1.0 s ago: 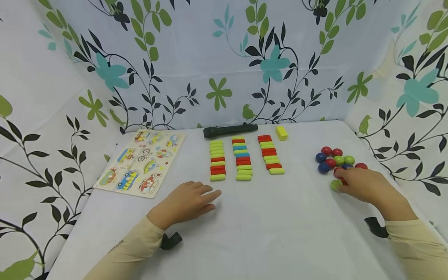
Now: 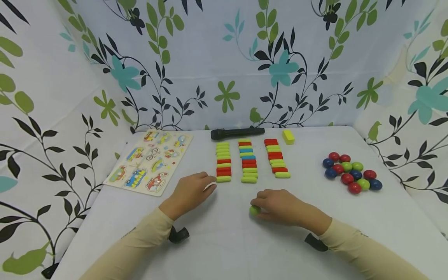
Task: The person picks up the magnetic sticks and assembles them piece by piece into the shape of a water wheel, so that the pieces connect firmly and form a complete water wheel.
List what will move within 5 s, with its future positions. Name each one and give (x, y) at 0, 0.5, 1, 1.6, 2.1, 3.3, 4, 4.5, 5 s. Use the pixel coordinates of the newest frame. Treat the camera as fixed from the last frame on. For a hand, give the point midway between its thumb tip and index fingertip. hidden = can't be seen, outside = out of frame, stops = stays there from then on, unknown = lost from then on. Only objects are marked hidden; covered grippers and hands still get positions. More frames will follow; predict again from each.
lime green magnetic stick: (224, 179) (224, 178) (224, 180) (231, 193) (243, 207) (238, 211) stops
red magnetic stick: (224, 174) (224, 174) (224, 174) (224, 174) (224, 174) (224, 174) (226, 175) (241, 194) (242, 198)
left hand: (212, 184) (218, 175) (216, 180) (224, 193) (234, 207) (226, 187) (218, 176) (234, 192) (235, 196)

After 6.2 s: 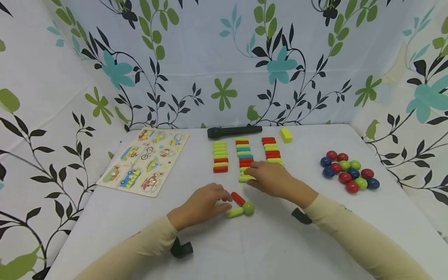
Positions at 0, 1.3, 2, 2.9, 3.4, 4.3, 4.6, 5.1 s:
red magnetic stick: (221, 170) (219, 170) (219, 171) (255, 197) (255, 197) (252, 195) stops
left hand: (228, 203) (229, 215) stops
right hand: (242, 182) (218, 171) (218, 171) (253, 199) (251, 199) (221, 166) stops

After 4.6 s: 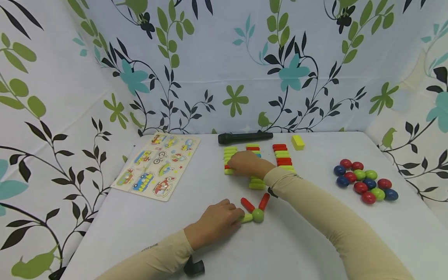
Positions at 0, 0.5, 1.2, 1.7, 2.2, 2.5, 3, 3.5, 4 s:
lime green magnetic stick: (230, 171) (231, 171) (272, 213) stops
red magnetic stick: (227, 166) (227, 166) (227, 166) (227, 166) (227, 166) (229, 168) (230, 168) (254, 187) (273, 223)
right hand: (231, 173) (233, 172) (273, 215) (267, 205) (231, 169) (231, 168) (232, 170) (256, 194) (273, 231)

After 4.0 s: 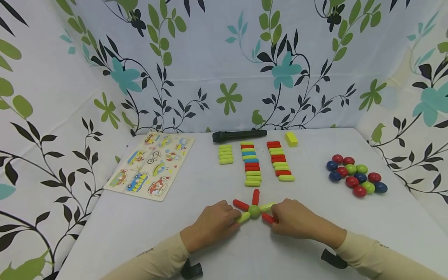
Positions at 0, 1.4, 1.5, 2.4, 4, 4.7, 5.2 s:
lime green magnetic stick: (244, 218) (243, 219) (243, 219) (244, 223) (251, 229) (249, 231) (249, 233)
red magnetic stick: (241, 205) (240, 206) (240, 206) (238, 210) (241, 217) stops
red magnetic stick: (255, 197) (254, 198) (254, 197) (250, 198) (247, 201) (248, 203) (250, 205)
lime green magnetic stick: (226, 161) (224, 162) (223, 162) (257, 204) (266, 226) (266, 229) (266, 233)
dark blue magnetic ball: (335, 177) (335, 177) (335, 177) (335, 177) hidden (309, 178) (276, 197)
right hand: (269, 227) (224, 162) (224, 162) (256, 210) unknown

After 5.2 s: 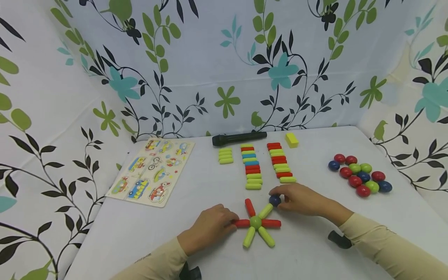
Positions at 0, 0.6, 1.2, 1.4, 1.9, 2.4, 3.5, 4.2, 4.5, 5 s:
red magnetic stick: (250, 208) (251, 208) (251, 209) (251, 209) (255, 213) stops
lime green magnetic stick: (265, 212) (267, 212) (267, 214) (267, 214) (270, 220) stops
red magnetic stick: (271, 223) (271, 224) (272, 227) (272, 227) (273, 234) stops
lime green magnetic stick: (267, 236) (266, 237) (266, 239) (266, 239) (266, 246) stops
dark blue magnetic ball: (275, 200) (276, 203) (276, 205) (276, 205) (282, 213) stops
dark blue magnetic ball: (334, 166) (334, 166) (332, 165) (331, 166) (282, 168) (254, 194) (257, 200) stops
red magnetic ball: (339, 159) (339, 159) (339, 159) (339, 159) (339, 159) (339, 159) hidden (313, 171) (306, 210) (291, 240)
right hand: (270, 202) (289, 181) (326, 164) (326, 164) (278, 170) (249, 197) unknown

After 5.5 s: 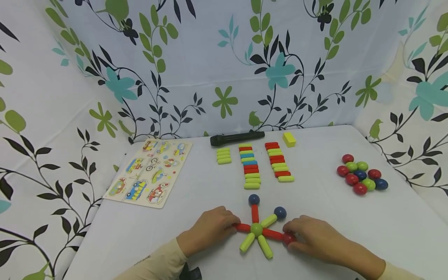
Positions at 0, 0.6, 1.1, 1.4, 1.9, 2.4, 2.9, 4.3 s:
lime green magnetic stick: (224, 161) (224, 161) (222, 161) (221, 161) (227, 160) (267, 198) (267, 205) (267, 209)
right hand: (281, 241) (241, 163) (221, 159) (222, 160) (228, 163) (264, 199) (265, 207) (223, 157)

